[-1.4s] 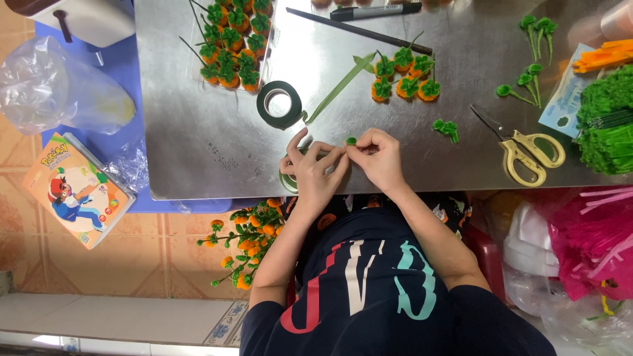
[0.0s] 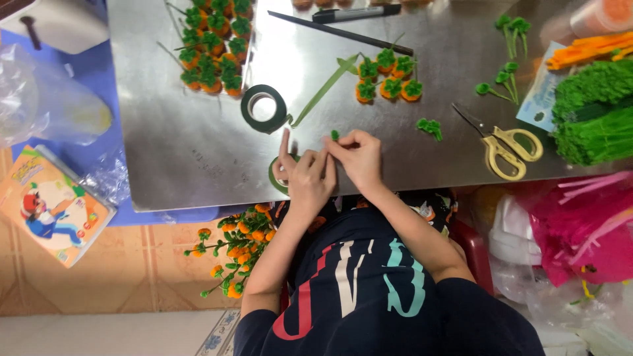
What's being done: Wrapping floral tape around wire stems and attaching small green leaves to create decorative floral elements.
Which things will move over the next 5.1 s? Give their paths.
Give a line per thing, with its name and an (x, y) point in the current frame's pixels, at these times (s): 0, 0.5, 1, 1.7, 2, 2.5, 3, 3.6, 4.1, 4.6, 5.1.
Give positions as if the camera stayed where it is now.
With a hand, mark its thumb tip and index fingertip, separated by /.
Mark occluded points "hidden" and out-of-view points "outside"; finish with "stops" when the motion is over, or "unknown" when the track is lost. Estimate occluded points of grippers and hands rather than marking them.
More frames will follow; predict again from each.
light green floral tape roll: (283, 174) (283, 177) (284, 172) (283, 173) (281, 173) (283, 175) (284, 172) (285, 173) (283, 171) (286, 170) (294, 168)
right hand: (325, 141)/(338, 142) (326, 152)/(326, 135) (327, 142)/(338, 141) (329, 144)/(330, 138) (329, 148)/(335, 149) (324, 154)/(325, 140) (325, 142)/(322, 137) (325, 140)/(331, 138) (320, 145)/(316, 140) (326, 138)/(329, 135) (322, 149)/(320, 142)

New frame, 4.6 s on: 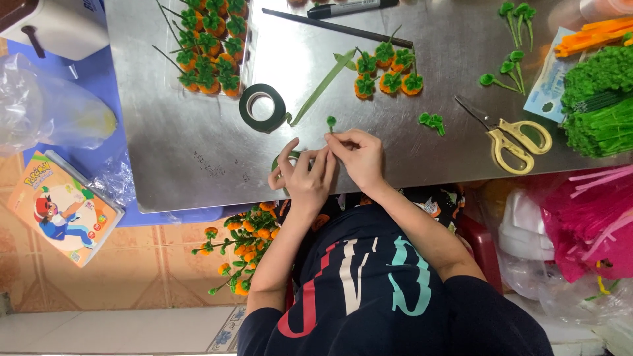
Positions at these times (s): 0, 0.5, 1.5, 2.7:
green bud on wire stem: (331, 130) (326, 139) (338, 131) (348, 143)
cream-handled scissors: (505, 134) (505, 134) (505, 134) (387, 211)
left hand: (323, 149)/(326, 150) (323, 152)/(328, 155) (328, 148)/(329, 152) (323, 152)/(301, 139)
right hand: (326, 136)/(329, 133) (322, 147)/(320, 140) (526, 150)/(537, 129) (382, 216)/(389, 235)

